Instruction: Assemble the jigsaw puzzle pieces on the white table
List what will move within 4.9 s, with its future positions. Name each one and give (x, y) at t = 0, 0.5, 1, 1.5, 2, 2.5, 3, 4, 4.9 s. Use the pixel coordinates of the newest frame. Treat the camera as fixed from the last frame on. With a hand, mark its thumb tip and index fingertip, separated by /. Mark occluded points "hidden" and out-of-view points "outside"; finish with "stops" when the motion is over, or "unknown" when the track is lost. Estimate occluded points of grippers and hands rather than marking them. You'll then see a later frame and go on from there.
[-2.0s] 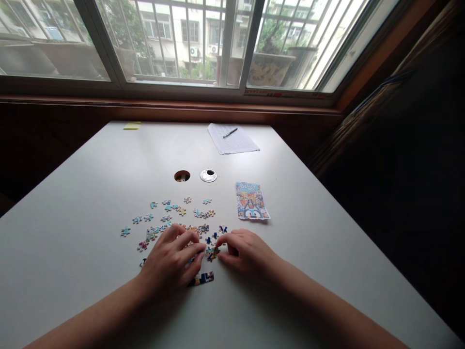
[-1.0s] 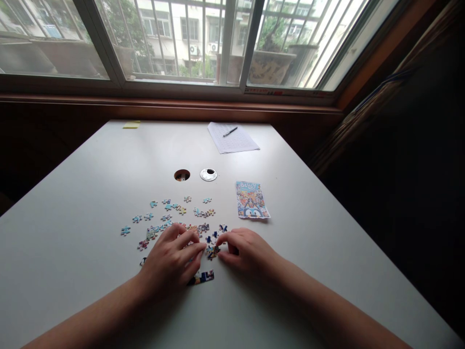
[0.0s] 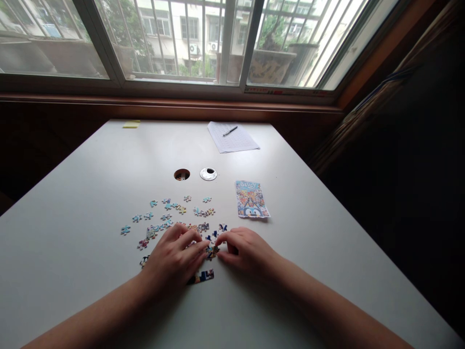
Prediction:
dark multicolored jigsaw piece: (214, 251) (214, 250) (215, 251) (215, 249) (214, 250) (214, 251) (217, 255) (222, 239) (217, 245)
right hand: (222, 252)/(217, 246) (222, 253)/(215, 247) (221, 252)/(217, 248) (219, 253)/(219, 253) (217, 253)/(219, 254) (218, 254)/(219, 255) (220, 261)/(221, 258) (224, 243)/(224, 239) (220, 246)/(221, 243)

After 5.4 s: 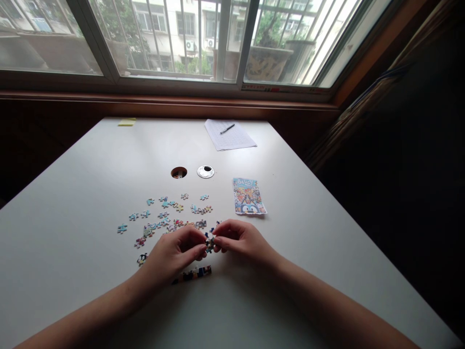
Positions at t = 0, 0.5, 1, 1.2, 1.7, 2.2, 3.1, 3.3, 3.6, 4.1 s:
light blue jigsaw piece: (208, 248) (208, 249) (208, 250) (208, 249) (207, 250) (206, 243) (215, 245) (217, 255) stops
dark multicolored jigsaw piece: (211, 241) (211, 242) (210, 243) (209, 243) (209, 245) (210, 240) (217, 241) (221, 250) stops
left hand: (206, 246)/(205, 247) (207, 249)/(205, 249) (208, 248)/(206, 248) (209, 248)/(205, 248) (208, 248)/(204, 247) (201, 234)/(203, 236) (189, 240)/(195, 240) (190, 255)/(201, 256) (195, 276)/(210, 274) (207, 284)/(217, 275)
right hand: (214, 241)/(213, 239) (214, 242)/(213, 240) (213, 244)/(212, 242) (212, 247)/(212, 244) (212, 251)/(211, 247) (216, 240)/(214, 235) (222, 240)/(220, 240) (228, 233)/(227, 238) (231, 237)/(230, 241) (234, 250)/(229, 252)

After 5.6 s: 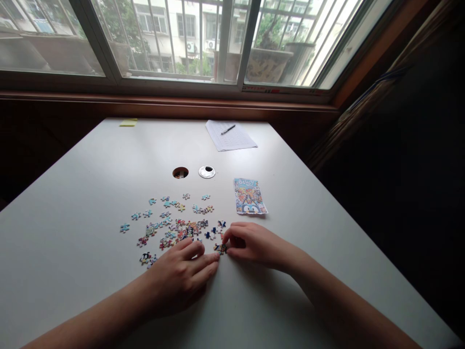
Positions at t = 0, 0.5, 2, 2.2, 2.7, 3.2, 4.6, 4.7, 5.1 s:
left hand: (208, 275)/(219, 266) (208, 275)/(219, 266) (207, 271)/(218, 261) (207, 271)/(218, 260) (206, 274)/(218, 265) (204, 269)/(215, 258) (208, 269)/(221, 250) stops

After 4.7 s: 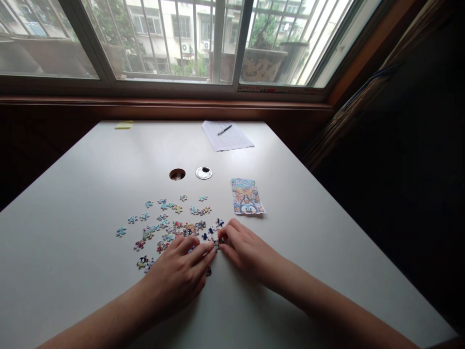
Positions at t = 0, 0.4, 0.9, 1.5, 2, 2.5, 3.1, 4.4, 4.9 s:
left hand: (207, 271)/(219, 251) (205, 270)/(219, 250) (207, 270)/(219, 251) (205, 270)/(219, 252) (201, 260)/(215, 254) (202, 264)/(216, 253) (203, 266)/(217, 255) (201, 271)/(217, 265) (202, 272)/(218, 265)
right hand: (224, 248)/(220, 243) (225, 248)/(221, 243) (225, 248)/(221, 244) (226, 239)/(222, 237) (229, 239)/(224, 237) stops

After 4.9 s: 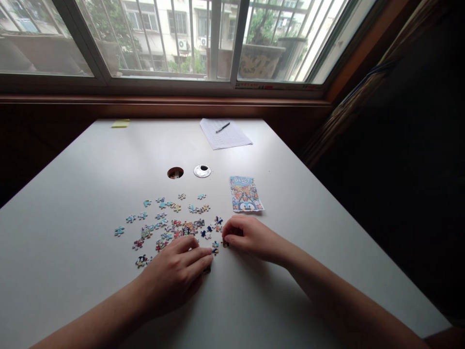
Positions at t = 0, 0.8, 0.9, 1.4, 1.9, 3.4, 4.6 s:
left hand: (201, 269)/(217, 262) (202, 270)/(218, 262) (201, 270)/(216, 261) (203, 268)/(218, 255) (204, 267)/(219, 256) (205, 268)/(220, 251) (205, 267)/(221, 248)
right hand: (229, 239)/(224, 240) (225, 243)/(223, 244) (225, 244)/(223, 244) (225, 243)/(223, 244) (225, 243)/(223, 244) (229, 248)/(224, 245) (230, 250)/(224, 246)

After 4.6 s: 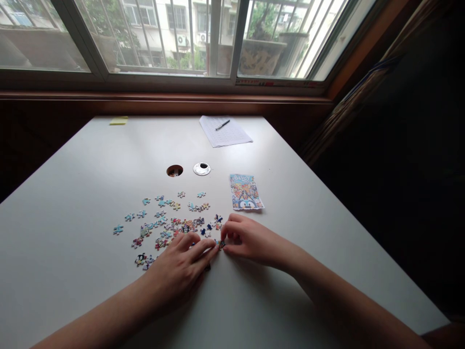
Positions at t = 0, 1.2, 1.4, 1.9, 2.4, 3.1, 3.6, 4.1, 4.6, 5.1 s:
left hand: (205, 265)/(221, 247) (201, 260)/(217, 242) (201, 259)/(217, 243) (196, 262)/(202, 266) (189, 272)/(190, 284) (187, 281)/(184, 295) (184, 274)/(185, 287) (113, 219)/(117, 228) (88, 216)/(100, 219) (89, 216)/(96, 219)
right hand: (229, 248)/(224, 244) (227, 245)/(222, 241) (226, 245)/(222, 241) (229, 245)/(223, 239) (238, 246)/(239, 243) (241, 258)/(249, 249) (231, 252)/(242, 243) (234, 221)/(242, 227) (238, 219)/(236, 221) (235, 226)/(231, 226)

